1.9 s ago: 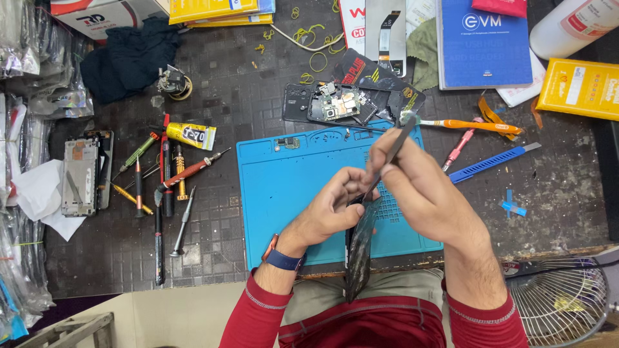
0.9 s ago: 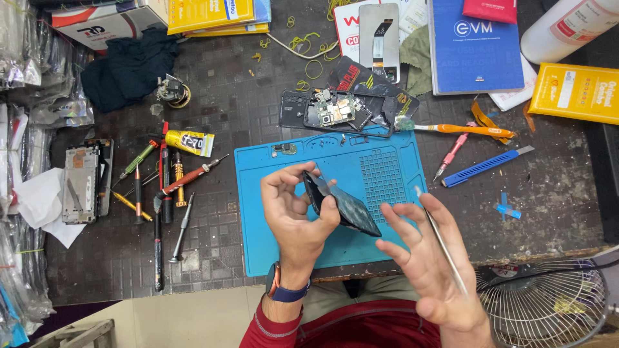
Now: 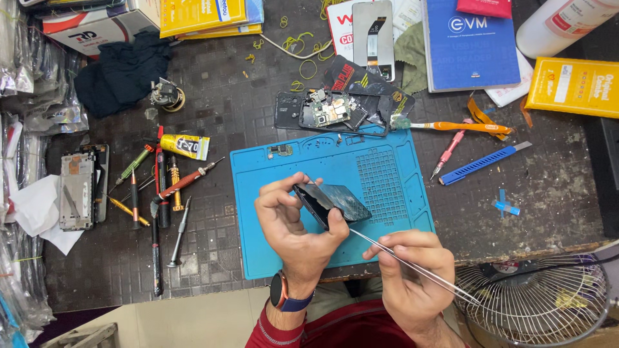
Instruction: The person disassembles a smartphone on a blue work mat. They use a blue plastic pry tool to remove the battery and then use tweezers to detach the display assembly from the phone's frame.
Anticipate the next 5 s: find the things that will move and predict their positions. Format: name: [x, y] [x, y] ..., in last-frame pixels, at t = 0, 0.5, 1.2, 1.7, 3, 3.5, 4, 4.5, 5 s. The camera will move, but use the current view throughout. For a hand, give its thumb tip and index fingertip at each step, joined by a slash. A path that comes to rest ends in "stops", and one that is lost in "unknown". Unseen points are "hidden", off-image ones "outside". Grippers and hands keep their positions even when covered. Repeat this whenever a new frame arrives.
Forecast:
silver metal tweezers: [414, 267] [404, 256] [380, 270] [380, 275] [403, 251] [394, 237] [384, 229] [395, 240] [399, 227]
black phone frame: [317, 208] [320, 210] [325, 214] [333, 220] [333, 219] [337, 222] stops
cracked phone display assembly: [339, 202] [341, 202] [343, 203] [347, 202] [346, 201] [348, 201] stops
left hand: [337, 207]/[293, 196] [340, 211]/[296, 200] [348, 212]/[302, 203] [361, 219]/[311, 210] [357, 217]/[309, 206] [362, 221]/[313, 209] [368, 220]/[317, 209] stops
right hand: [380, 253]/[401, 246] [370, 238]/[390, 235] [361, 236]/[369, 238] [362, 236]/[370, 241] [380, 245]/[393, 235] [375, 228]/[390, 228] [372, 230]/[386, 230] [374, 229]/[389, 227] [383, 221]/[393, 218]

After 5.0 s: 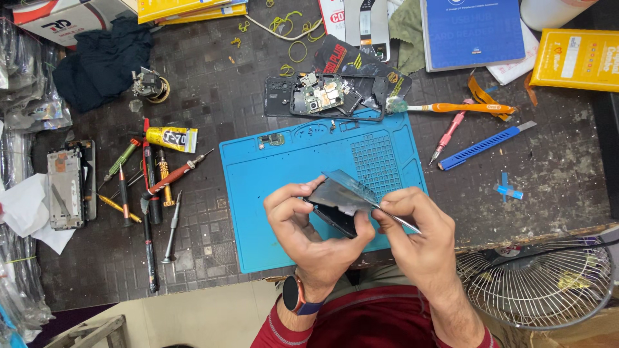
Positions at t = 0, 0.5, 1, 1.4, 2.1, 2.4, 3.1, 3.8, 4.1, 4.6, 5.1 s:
silver metal tweezers: [397, 218] [394, 223] [395, 214] [395, 217] [393, 224] [395, 221] [398, 209] [397, 215] [409, 203] [402, 203] [386, 141]
black phone frame: [333, 217] [331, 204] [337, 207] [337, 207] [338, 209] [340, 208] [341, 211] [345, 208] [342, 204] [316, 197] [298, 177]
cracked phone display assembly: [346, 191] [344, 185] [347, 185] [346, 185] [348, 186] [354, 182] [350, 188] [362, 176] [373, 169] [342, 176] [320, 163]
left hand: [361, 209]/[309, 204] [362, 206]/[309, 191] [371, 206]/[314, 194] [368, 206]/[314, 194] [371, 210]/[318, 194] [373, 208]/[319, 192] [376, 207]/[319, 199] [381, 208]/[322, 194] [368, 204]/[316, 190] [348, 191]/[296, 163] [305, 165]/[272, 144]
right hand: [380, 212]/[390, 209] [370, 210]/[383, 211] [376, 206]/[390, 206] [371, 213]/[378, 222] [374, 209]/[392, 213] [376, 205]/[392, 210] [379, 201]/[390, 199] [380, 201]/[391, 203] [390, 190]/[401, 193] [386, 198]/[400, 192] [384, 172]/[419, 131]

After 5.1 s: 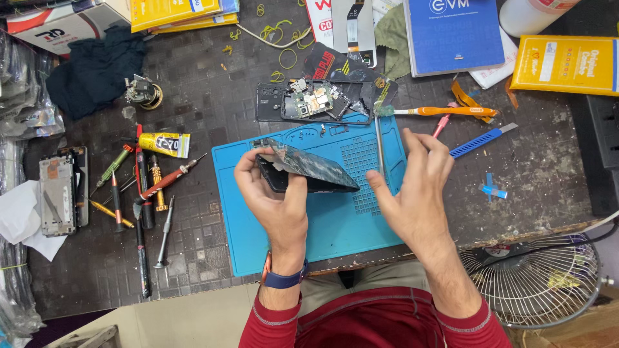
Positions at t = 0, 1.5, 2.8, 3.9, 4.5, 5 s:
black phone frame: [290, 180] [320, 182] [311, 180] stops
cracked phone display assembly: [311, 166] [338, 151] [351, 156] [395, 153] [432, 148] [510, 161]
left hand: [297, 168]/[265, 149] [319, 171]/[289, 134] [305, 161]/[311, 155] [302, 158]/[306, 153] stops
right hand: [373, 174]/[405, 135] [367, 188]/[370, 171] [382, 172]/[370, 177] [410, 177]/[399, 177] [460, 173]/[446, 168] [504, 191]/[463, 184]

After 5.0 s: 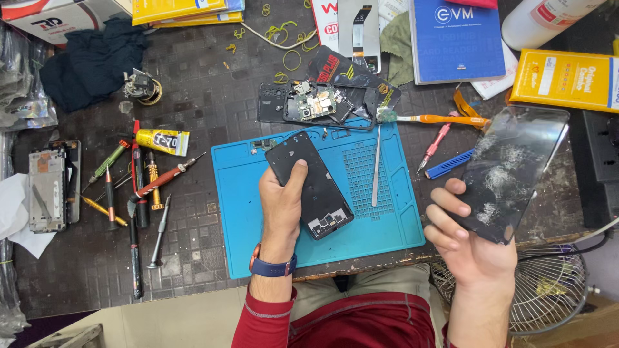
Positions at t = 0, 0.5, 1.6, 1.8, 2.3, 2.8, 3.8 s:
cracked phone display assembly: [510, 174] [516, 188] [548, 176] stops
right hand: [502, 203]/[462, 194] [492, 204]/[459, 199] [471, 216]/[481, 201] [369, 225]/[377, 207] [351, 215]/[355, 208] [356, 216]/[357, 210] [465, 213]/[473, 193]

